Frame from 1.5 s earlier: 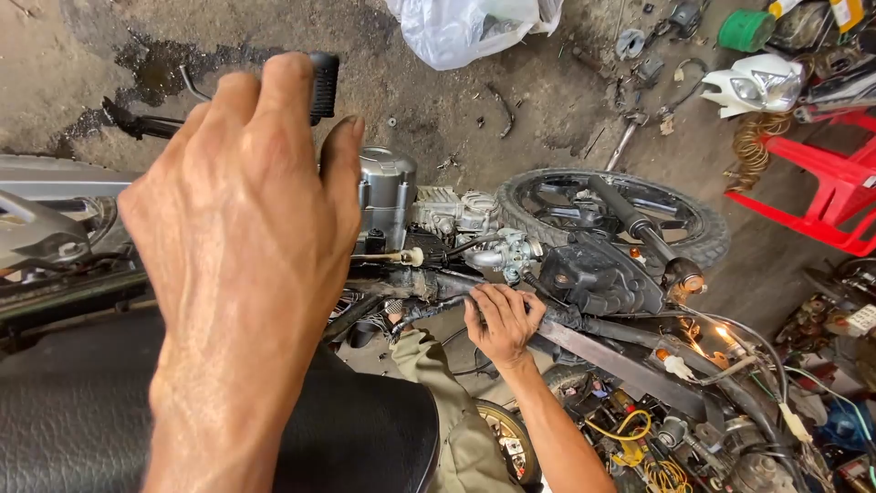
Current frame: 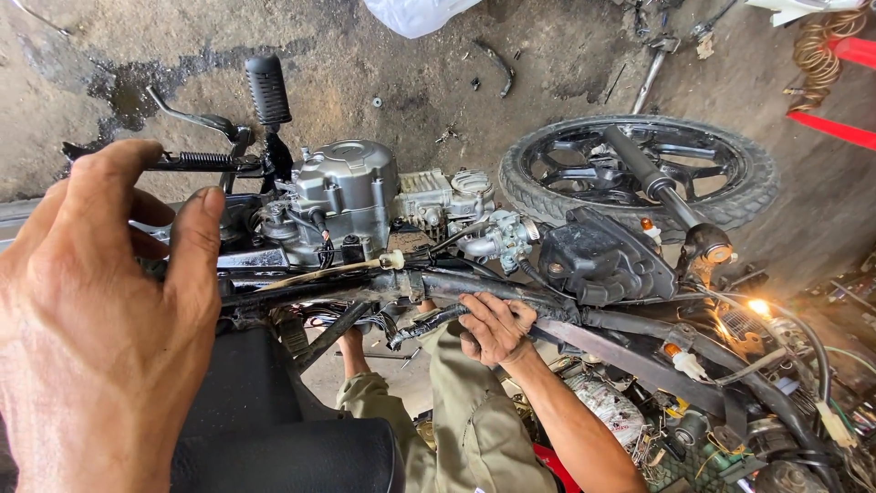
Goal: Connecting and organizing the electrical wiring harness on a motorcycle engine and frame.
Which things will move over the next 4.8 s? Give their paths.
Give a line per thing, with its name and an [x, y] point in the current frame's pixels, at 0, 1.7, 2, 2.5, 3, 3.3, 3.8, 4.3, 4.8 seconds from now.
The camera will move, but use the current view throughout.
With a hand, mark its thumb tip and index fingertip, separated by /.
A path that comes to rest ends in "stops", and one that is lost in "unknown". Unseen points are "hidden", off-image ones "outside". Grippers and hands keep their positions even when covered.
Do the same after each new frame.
right hand: [466, 339]/[462, 319] [464, 339]/[458, 315] [462, 335]/[461, 309] stops

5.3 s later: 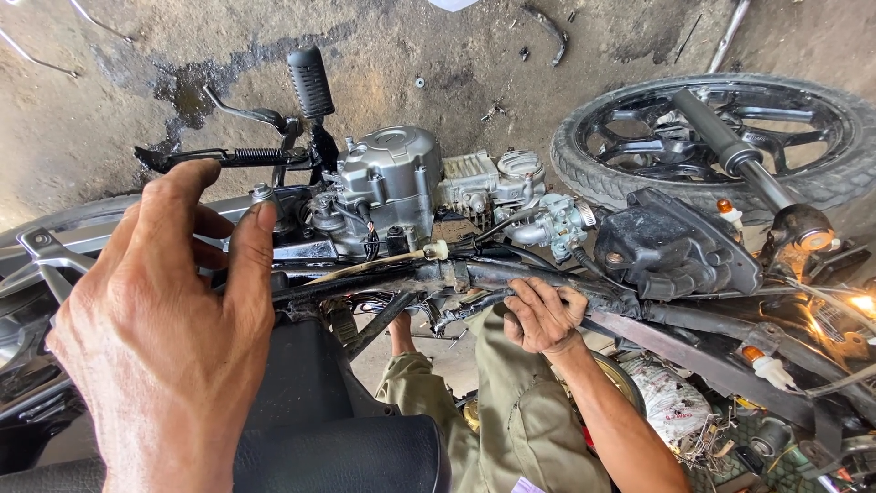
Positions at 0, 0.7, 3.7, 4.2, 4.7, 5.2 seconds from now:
multicolored wiring harness bundle: [452, 316] [452, 316] [452, 316] [452, 316] [447, 331] [422, 319]
right hand: [508, 315]/[506, 299] [506, 316]/[505, 299] [504, 316]/[519, 308] [504, 310]/[508, 296] [463, 326]/[446, 330] [446, 324]/[436, 311]

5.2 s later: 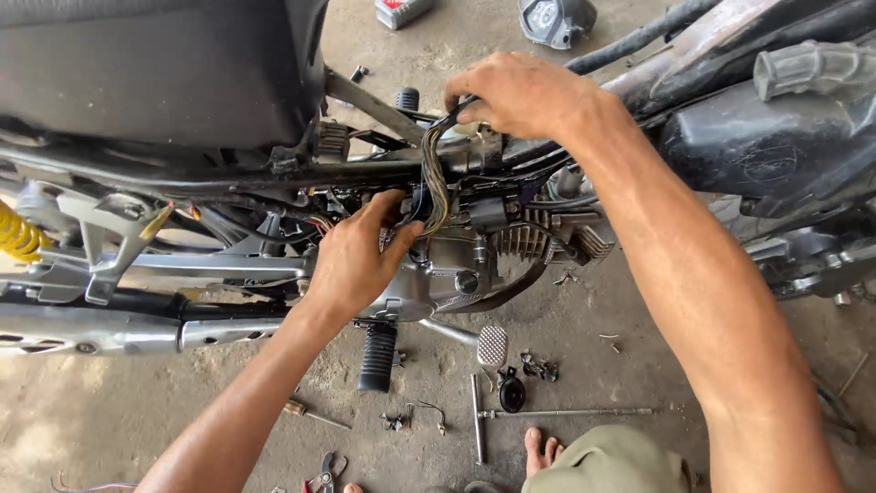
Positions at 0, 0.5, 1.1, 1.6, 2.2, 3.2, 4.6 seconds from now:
multicolored wiring harness bundle: [434, 175] [409, 162] [423, 165] [402, 184] [423, 199] [411, 244] [405, 200]
left hand: [417, 226]/[398, 190] [400, 215]/[382, 173] [416, 220]/[413, 189] [441, 223]/[405, 179] [436, 238]/[439, 213] [425, 248]/[419, 249] [434, 232]/[413, 244]
right hand: [462, 127]/[453, 112] [457, 119]/[445, 99] [449, 134]/[405, 95] [414, 148]/[387, 132] [451, 206]/[442, 190] [417, 204]/[428, 223] [534, 403]/[531, 380]

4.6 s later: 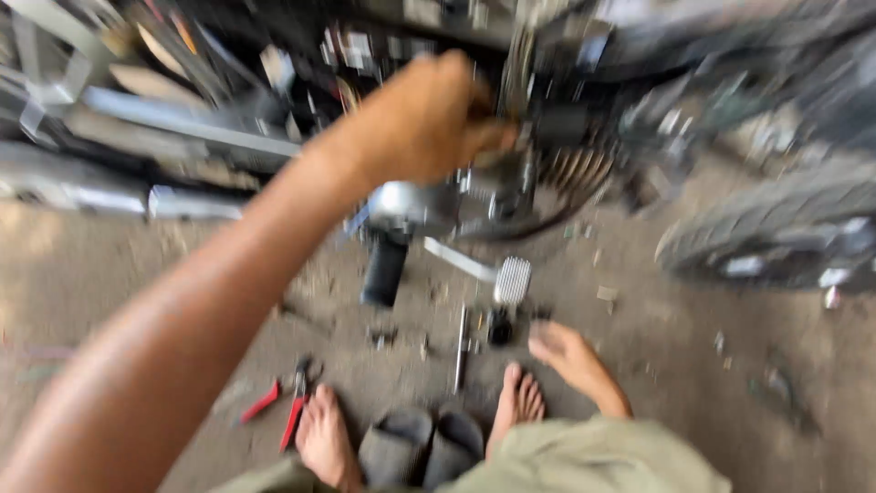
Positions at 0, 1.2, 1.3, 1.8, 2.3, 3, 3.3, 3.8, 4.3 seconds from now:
multicolored wiring harness bundle: [516, 75] hidden hidden [562, 113] [522, 94] [519, 84] [511, 90] [513, 101] [518, 113]
roll of black electrical tape: hidden [639, 469] [643, 480] [683, 249] [562, 128] [541, 41] [510, 30] [502, 35] [526, 57]
right hand: [534, 351]/[533, 328] [611, 452]/[652, 457] [625, 468]/[659, 474] [658, 324]/[710, 189] [577, 56]/[543, 17] [589, 31]/outside outside outside [593, 82]/[551, 25]

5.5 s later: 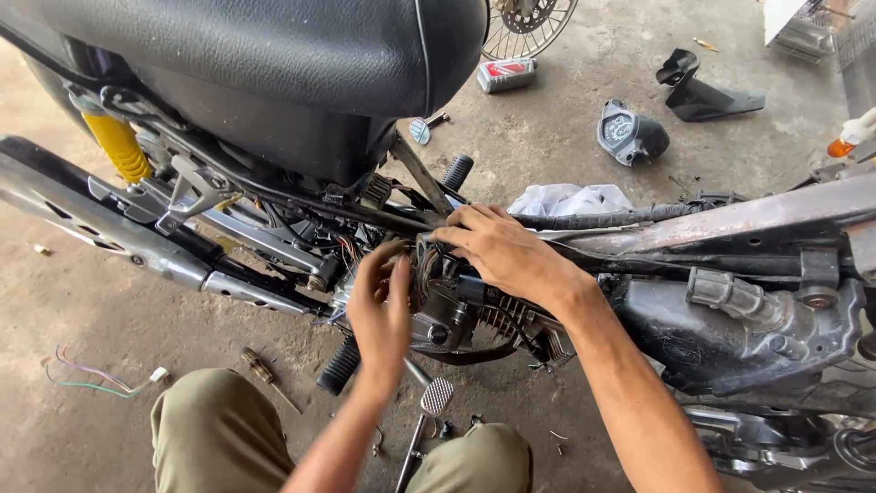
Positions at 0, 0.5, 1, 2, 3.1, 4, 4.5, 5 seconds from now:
multicolored wiring harness bundle: [423, 271] [415, 262] [412, 258] [408, 260] [409, 255] [413, 276] [417, 279] [412, 271]
roll of black electrical tape: [427, 252] [444, 303] [437, 282] [403, 249] hidden [442, 281] [395, 234] [441, 332]
left hand: [412, 271]/[417, 259] [464, 307]/[419, 279] [457, 275]/[429, 266] [429, 265]/[402, 224] [434, 309]/[426, 277] [457, 301]/[456, 288] [383, 246]/[388, 232] [449, 328]/[427, 300]
right hand: [458, 252]/[428, 235] [457, 244]/[434, 228] [443, 238]/[429, 221] [435, 255]/[415, 234] [427, 239]/[418, 221] [439, 251]/[425, 235] [432, 269]/[418, 238] [430, 251]/[414, 232]

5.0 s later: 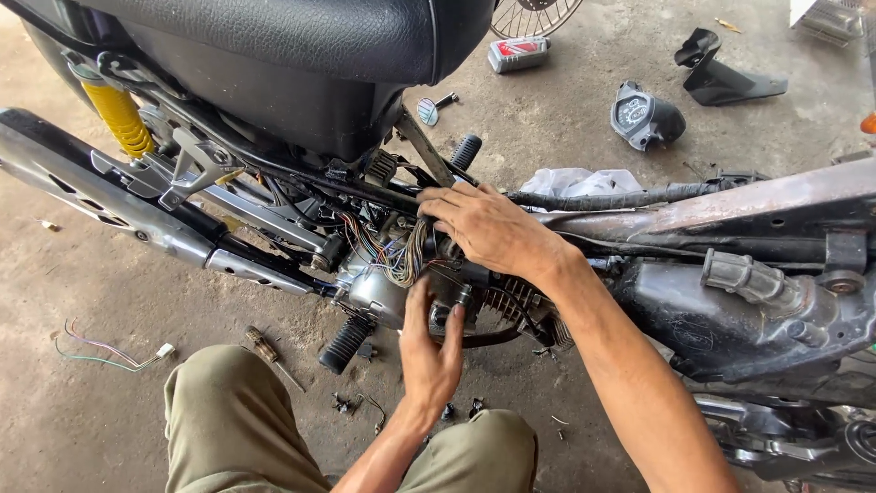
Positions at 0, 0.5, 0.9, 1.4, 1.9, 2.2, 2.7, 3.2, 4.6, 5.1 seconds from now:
multicolored wiring harness bundle: [413, 251] [406, 258] [408, 256] [402, 253] [404, 254] [420, 240] [403, 258] [399, 258] [386, 272] [381, 257]
roll of black electrical tape: [442, 312] [438, 261] [385, 205] [433, 329] [436, 257] [409, 248] [352, 258] [430, 261] [420, 293] [356, 211]
left hand: [451, 308]/[429, 280] [466, 288]/[439, 290] [344, 221]/[353, 206] [429, 309]/[415, 295] [456, 275]/[425, 260] [414, 280]/[384, 265] [380, 255]/[371, 238] [442, 286]/[395, 264] [428, 319]/[411, 324] [350, 227]/[344, 201]
right hand: [432, 229]/[416, 211] [431, 232]/[416, 220] [423, 237]/[411, 209] [431, 232]/[409, 210] [426, 221]/[410, 213] [423, 226]/[410, 215] [420, 241]/[402, 230] [416, 235]/[399, 229] [412, 247]/[394, 237] [402, 248]/[398, 218]

